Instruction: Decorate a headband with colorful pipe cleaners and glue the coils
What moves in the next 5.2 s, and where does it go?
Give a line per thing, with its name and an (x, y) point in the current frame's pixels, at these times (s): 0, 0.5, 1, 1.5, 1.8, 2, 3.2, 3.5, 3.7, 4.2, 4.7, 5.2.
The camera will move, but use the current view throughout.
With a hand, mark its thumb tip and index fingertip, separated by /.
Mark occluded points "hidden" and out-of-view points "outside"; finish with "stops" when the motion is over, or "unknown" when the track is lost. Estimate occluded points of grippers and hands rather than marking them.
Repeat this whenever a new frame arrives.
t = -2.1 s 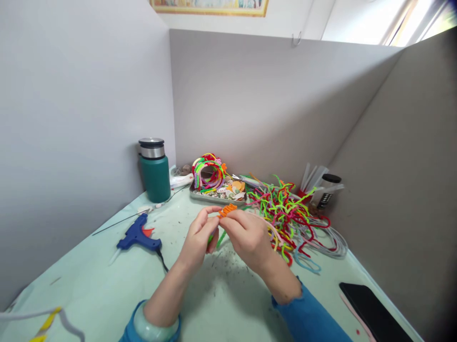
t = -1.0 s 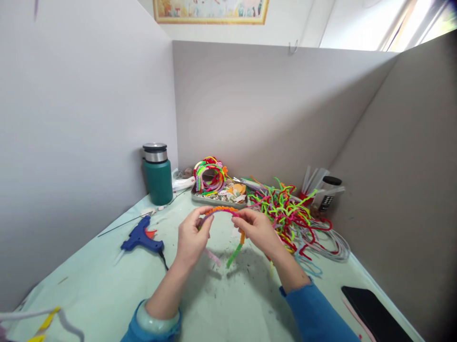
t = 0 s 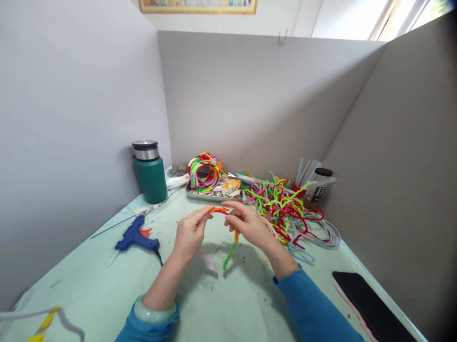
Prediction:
multicolored headband with orange coil: (220, 210) (219, 209) (216, 206) (219, 202) (218, 204) (218, 203) (220, 232) (223, 228) (223, 228) (223, 224) (218, 221) (218, 221)
left hand: (206, 216)/(213, 207) (205, 215)/(212, 206) (208, 215)/(205, 198) (207, 213)/(206, 206) (204, 213)/(205, 208) (205, 213)/(204, 206) (220, 223)/(215, 236) (221, 224)/(221, 234) (222, 226)/(218, 237) (220, 222)/(219, 230) (207, 212)/(215, 219) (214, 219)/(216, 218)
right hand: (229, 218)/(222, 205) (227, 216)/(222, 213) (230, 212)/(225, 203) (235, 208)/(234, 201) (233, 211)/(230, 210) (232, 211)/(231, 207) (222, 227)/(224, 237) (227, 223)/(229, 232) (226, 225)/(228, 234) (231, 222)/(231, 228) (232, 217)/(228, 223) (224, 219)/(224, 223)

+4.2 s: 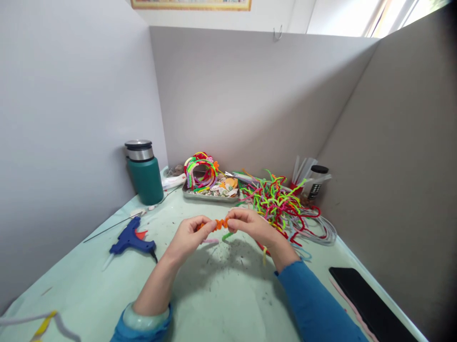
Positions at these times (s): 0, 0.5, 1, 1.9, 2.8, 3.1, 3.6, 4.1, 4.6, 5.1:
multicolored headband with orange coil: (221, 224) (216, 222) (216, 221) (217, 222) (218, 215) (220, 215) (219, 217) (208, 210) (214, 199) (207, 194)
left hand: (217, 222)/(216, 230) (204, 212)/(212, 219) (211, 219)/(213, 218) (217, 223)/(217, 230) (212, 216)/(210, 226) (209, 213)/(207, 229) (212, 216)/(209, 228) (190, 205)/(205, 206) (208, 218)/(208, 221) (199, 213)/(194, 205)
right hand: (229, 222)/(228, 228) (230, 217)/(226, 223) (222, 219)/(222, 223) (222, 220)/(222, 223) (225, 222)/(223, 220) (229, 220)/(228, 224) (228, 215)/(225, 222) (229, 222)/(230, 227) (226, 216)/(225, 217) (220, 226)/(221, 231)

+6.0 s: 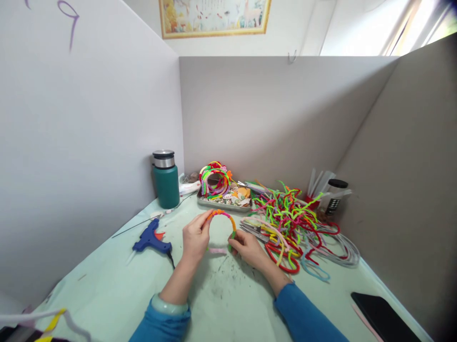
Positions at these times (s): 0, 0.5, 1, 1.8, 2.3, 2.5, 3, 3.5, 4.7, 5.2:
multicolored headband with orange coil: (219, 213) (220, 211) (228, 209) (228, 203) (226, 200) (226, 202) (230, 203) (228, 197) (231, 217) (233, 218)
left hand: (211, 218)/(216, 210) (211, 219)/(211, 207) (225, 232)/(224, 232) (220, 229)/(219, 227) (226, 235)/(221, 231) (229, 235)/(222, 232) (231, 236)/(227, 236) (229, 233)/(223, 231) (222, 220)/(223, 227) (220, 221)/(220, 226)
right hand: (231, 241)/(230, 244) (232, 238)/(231, 239) (237, 227)/(237, 230) (232, 233)/(233, 233) (230, 237)/(232, 234) (230, 237)/(230, 235) (230, 235)/(231, 234) (237, 228)/(236, 227) (244, 225)/(238, 232) (247, 227)/(241, 229)

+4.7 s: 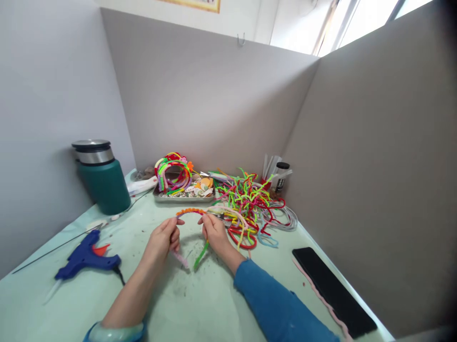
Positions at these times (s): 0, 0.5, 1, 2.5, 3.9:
multicolored headband with orange coil: (190, 211) (190, 212) (186, 211) (188, 214) (184, 193)
left hand: (179, 217)/(182, 223) (175, 218)/(177, 224) (170, 216)/(176, 219) (176, 223)/(183, 213) (188, 225)/(185, 229)

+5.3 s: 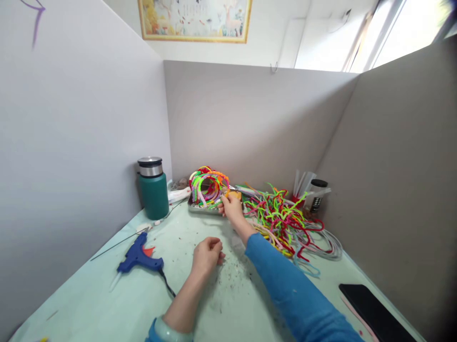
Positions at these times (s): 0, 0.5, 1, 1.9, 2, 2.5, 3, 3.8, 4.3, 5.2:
left hand: (223, 243)/(221, 242) (224, 241)/(222, 243) (225, 234)/(222, 254) (223, 234)/(216, 271) (223, 234)/(217, 271) (220, 231)/(220, 265) (221, 232)/(220, 264) (235, 240)/(229, 254) (243, 252)/(237, 256) (242, 251)/(236, 258)
right hand: (221, 198)/(222, 201) (217, 201)/(218, 200) (226, 238)/(221, 233) (221, 242)/(220, 238) (221, 241)/(220, 240) (223, 237)/(224, 247) (228, 235)/(229, 244) (233, 230)/(232, 230) (316, 232)/(313, 233) (361, 213)/(358, 217)

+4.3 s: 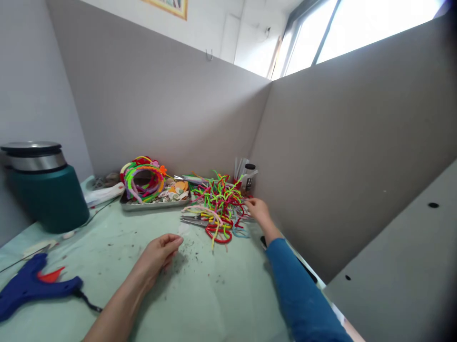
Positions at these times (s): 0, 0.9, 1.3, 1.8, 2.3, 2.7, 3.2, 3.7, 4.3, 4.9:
thin plain white headband: hidden (266, 182) (198, 185) (173, 195) (185, 200) (181, 199) (186, 194) (193, 190) (195, 185) (184, 187)
left hand: (185, 237)/(181, 243) (184, 237)/(179, 245) (184, 239)/(185, 234) (178, 234)/(179, 234) (164, 232)/(161, 231) (177, 239)/(180, 240) (171, 239)/(173, 242) (162, 237)/(162, 240) (157, 237)/(158, 240) (176, 234)/(175, 241)
right hand: (246, 205)/(245, 206) (269, 185)/(269, 189) (219, 197)/(221, 202) (189, 218)/(187, 223) (195, 217)/(193, 220) (192, 219)/(190, 223) (196, 216)/(194, 219) (204, 211)/(202, 214) (207, 209)/(205, 211) (199, 214)/(197, 218)

